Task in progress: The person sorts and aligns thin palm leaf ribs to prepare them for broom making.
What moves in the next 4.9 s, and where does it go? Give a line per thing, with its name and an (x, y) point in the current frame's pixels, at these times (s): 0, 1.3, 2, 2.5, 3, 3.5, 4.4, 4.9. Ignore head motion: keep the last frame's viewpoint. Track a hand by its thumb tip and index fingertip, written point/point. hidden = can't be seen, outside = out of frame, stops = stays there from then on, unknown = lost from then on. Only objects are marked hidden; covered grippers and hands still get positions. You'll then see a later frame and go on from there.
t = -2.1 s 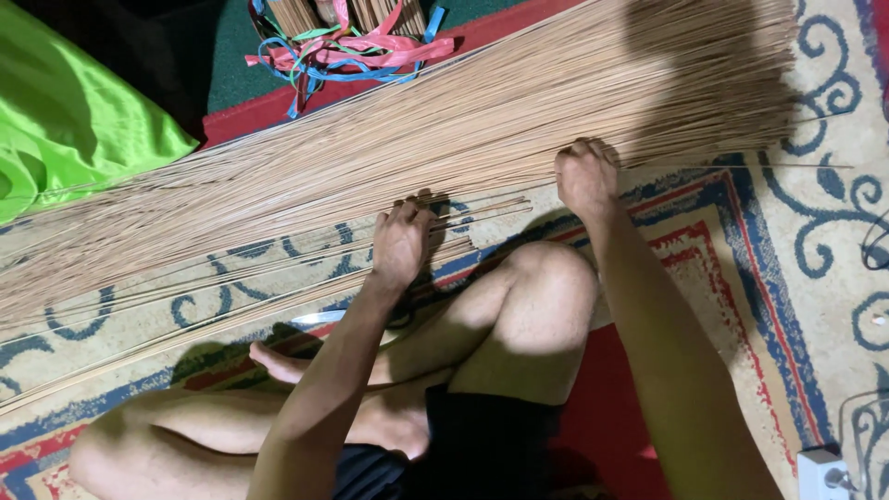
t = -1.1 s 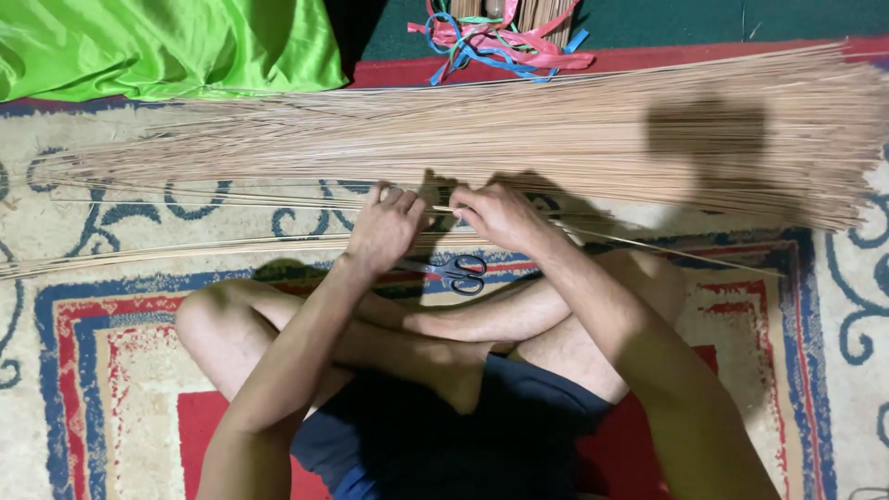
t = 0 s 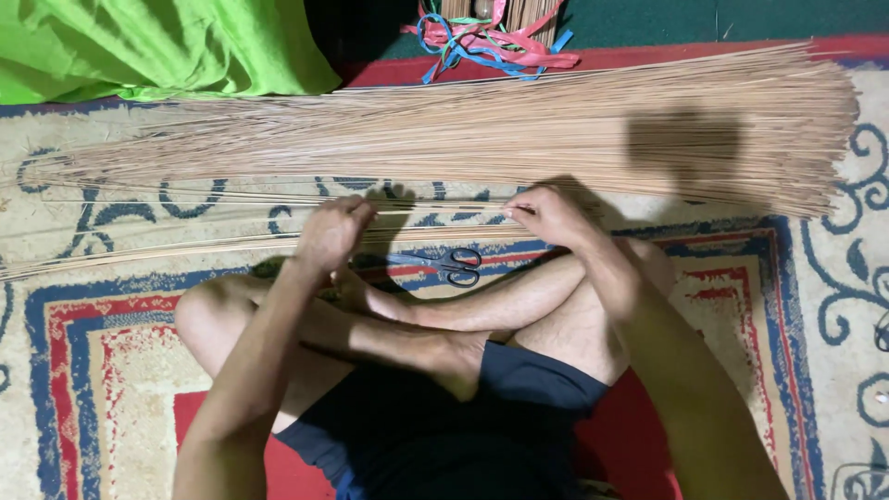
left hand: (367, 219)/(366, 220) (370, 221)/(378, 206) (378, 209)/(377, 211) (378, 212)/(377, 211) (380, 212)/(379, 212) (327, 213)/(322, 209) (347, 218)/(352, 214) (346, 218)/(350, 212)
right hand: (507, 215)/(500, 214) (540, 216)/(536, 200) (533, 214)/(532, 208) (531, 212)/(533, 204) (530, 215)/(531, 207) (535, 218)/(531, 215) (542, 222)/(534, 219) (541, 222)/(535, 218)

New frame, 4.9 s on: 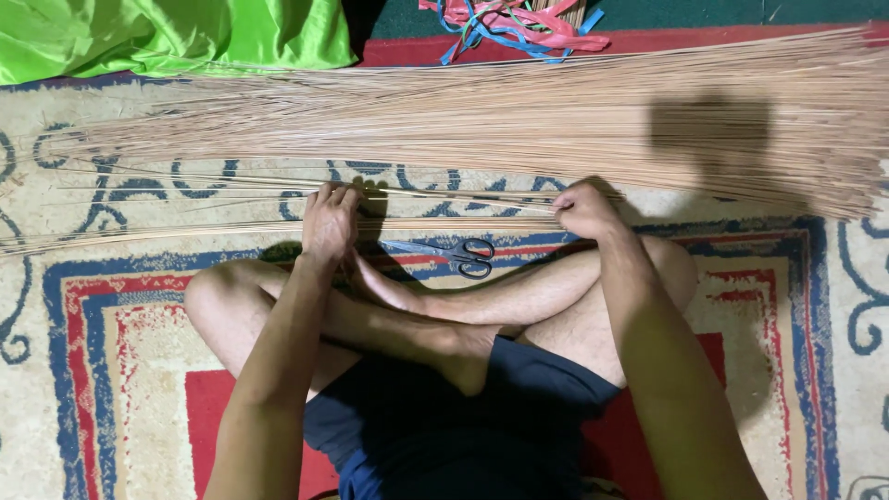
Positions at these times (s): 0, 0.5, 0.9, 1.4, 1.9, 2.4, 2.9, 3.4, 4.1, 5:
small bunch of palm leaf ribs: (375, 190) (360, 176) (357, 190) (360, 217) (359, 228) (364, 219) (368, 224) (366, 211) hidden hidden
long thin palm leaf rib: hidden hidden hidden hidden hidden hidden hidden hidden (445, 208) (474, 218)
left hand: (354, 205)/(358, 199) (337, 221)/(339, 196) (331, 217)/(334, 190) (353, 236)/(349, 241) (358, 231)/(358, 239) (367, 230)/(368, 230) (374, 236)/(376, 235) (375, 223)/(389, 217) (382, 222)/(394, 216) (418, 228)/(427, 224)
right hand: (555, 215)/(549, 210) (560, 201)/(549, 189) (564, 203)/(550, 194) (577, 161)/(588, 153) (590, 161)/(598, 154) (596, 165)/(602, 159) (541, 177)/(547, 149) (518, 223)/(510, 214) (512, 219)/(513, 217) (488, 222)/(472, 219)

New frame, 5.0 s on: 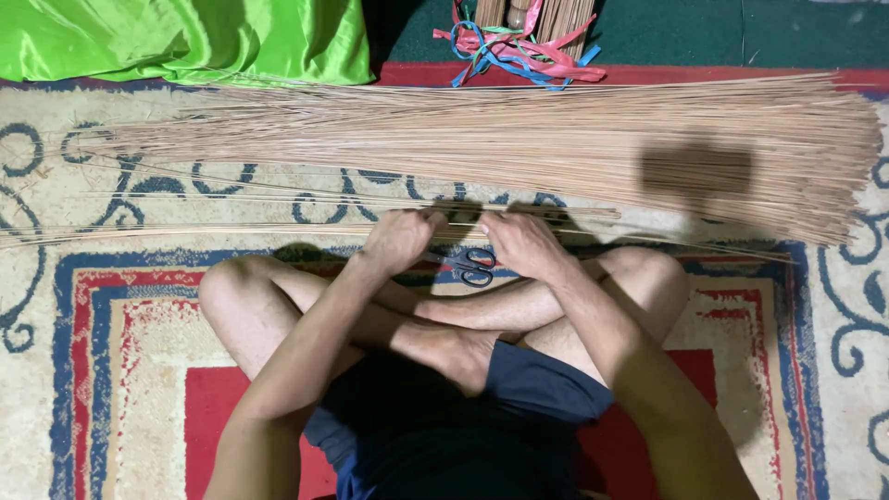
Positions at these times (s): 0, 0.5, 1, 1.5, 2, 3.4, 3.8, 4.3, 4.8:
black-handled scissors: (457, 262) (457, 262) (457, 262) (457, 262) (457, 262) (457, 262) (462, 264) (458, 302) (486, 194)
long thin palm leaf rib: (479, 225) (511, 237) (523, 232) (524, 233) (526, 227) (524, 230) (526, 237) (513, 250) (515, 263)
left hand: (427, 232)/(435, 229) (428, 238)/(434, 235) (358, 237)/(360, 237) (388, 244)/(388, 243) (359, 224)/(340, 194) (314, 170)/(319, 163) (322, 171)/(327, 167) (321, 161)/(327, 159) (369, 175)/(358, 160)
right hand: (493, 228)/(477, 226) (476, 237)/(464, 232) (491, 232)/(484, 228) (469, 239)/(464, 237) (471, 223)/(468, 222) (432, 217)/(429, 199) (479, 272)/(474, 255) (473, 330)/(456, 323) (497, 227)/(510, 215)

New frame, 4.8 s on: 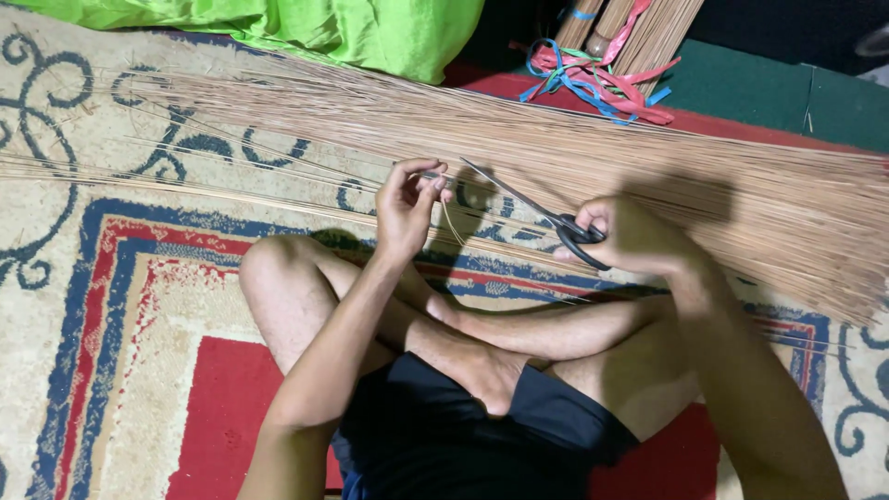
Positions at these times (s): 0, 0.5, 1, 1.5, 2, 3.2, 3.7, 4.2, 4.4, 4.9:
black-handled scissors: (554, 221) (561, 234) (558, 236) (561, 235) (563, 236) (474, 287) stops
long thin palm leaf rib: (572, 296) (571, 301) (573, 299) (573, 300) (573, 298) (580, 282) (594, 283) (612, 286) (613, 289) (604, 280)
left hand: (439, 179)/(432, 162) (469, 204)/(471, 176) (475, 207)/(478, 180) (477, 206)/(481, 178) (480, 208)/(484, 180) (414, 206)/(403, 174) (412, 209)/(402, 176) (506, 199)/(484, 212) (496, 185)/(484, 212) (478, 271)/(471, 258)
right hand: (562, 256)/(576, 246) (573, 256)/(587, 257) (569, 259)/(586, 261) (572, 258)/(590, 259) (573, 260)/(592, 261) (488, 304)/(492, 286) (524, 271)/(513, 262) (515, 273)/(514, 278) (515, 275)/(511, 280) (519, 270)/(512, 270)

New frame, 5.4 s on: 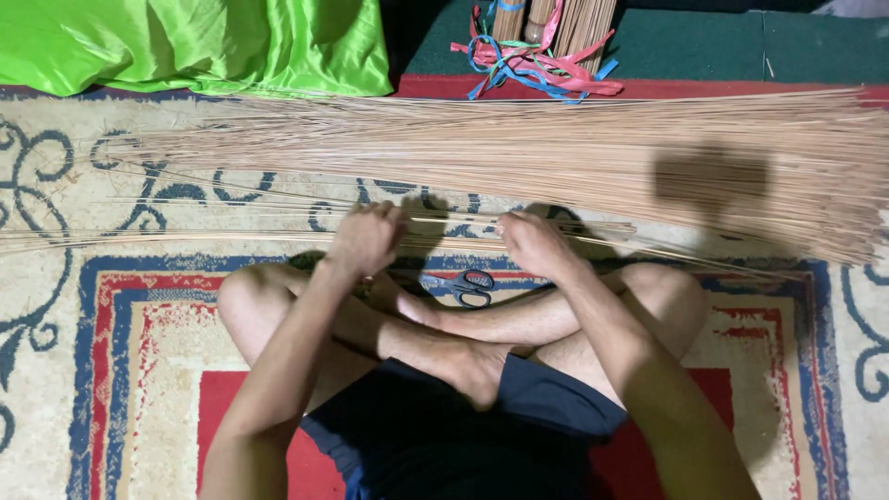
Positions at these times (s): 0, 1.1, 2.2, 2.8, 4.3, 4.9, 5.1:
long thin palm leaf rib: (493, 222) (394, 215) hidden hidden hidden hidden hidden
left hand: (398, 237)/(395, 230) (406, 224)/(408, 223) (443, 216)/(446, 212) (442, 214)/(446, 212) (387, 232)/(384, 229) stops
right hand: (507, 241)/(504, 243) (529, 234)/(521, 235) (586, 228)/(580, 224) (584, 232)/(579, 231) (554, 249)/(555, 249) stops

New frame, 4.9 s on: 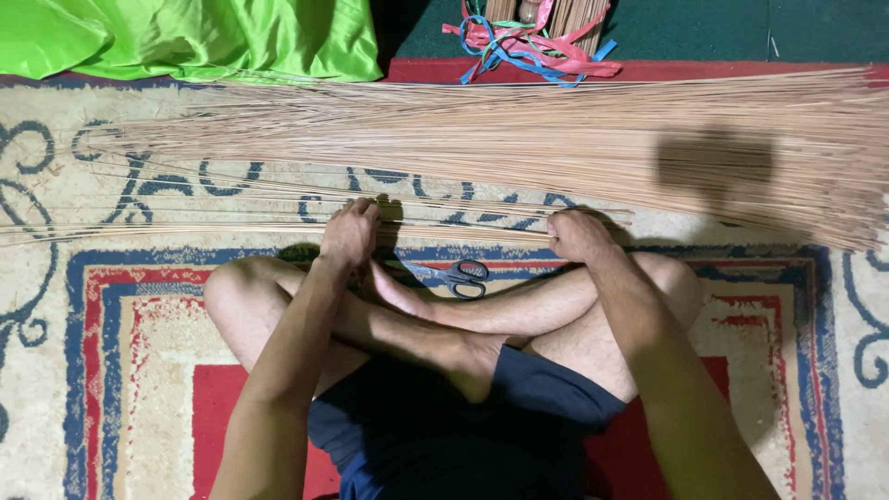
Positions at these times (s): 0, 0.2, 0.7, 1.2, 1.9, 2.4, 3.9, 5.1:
small bunch of long palm leaf ribs: (320, 226) (318, 225) (315, 223) (311, 203) (342, 197) (340, 191) (330, 187) (331, 190)
left hand: (378, 223)/(374, 218) (378, 224)/(375, 218) (371, 227)/(370, 215) (366, 218)/(363, 216) (408, 210)/(413, 208) (409, 211)/(412, 207) (376, 203)/(371, 198) (384, 193)/(377, 194)
right hand: (552, 239)/(553, 236) (552, 241)/(552, 240) (553, 236)/(549, 232) (557, 219)/(553, 209) (610, 177)/(630, 166) (611, 177)/(626, 172) (535, 210)/(533, 205) (539, 211)/(534, 212)

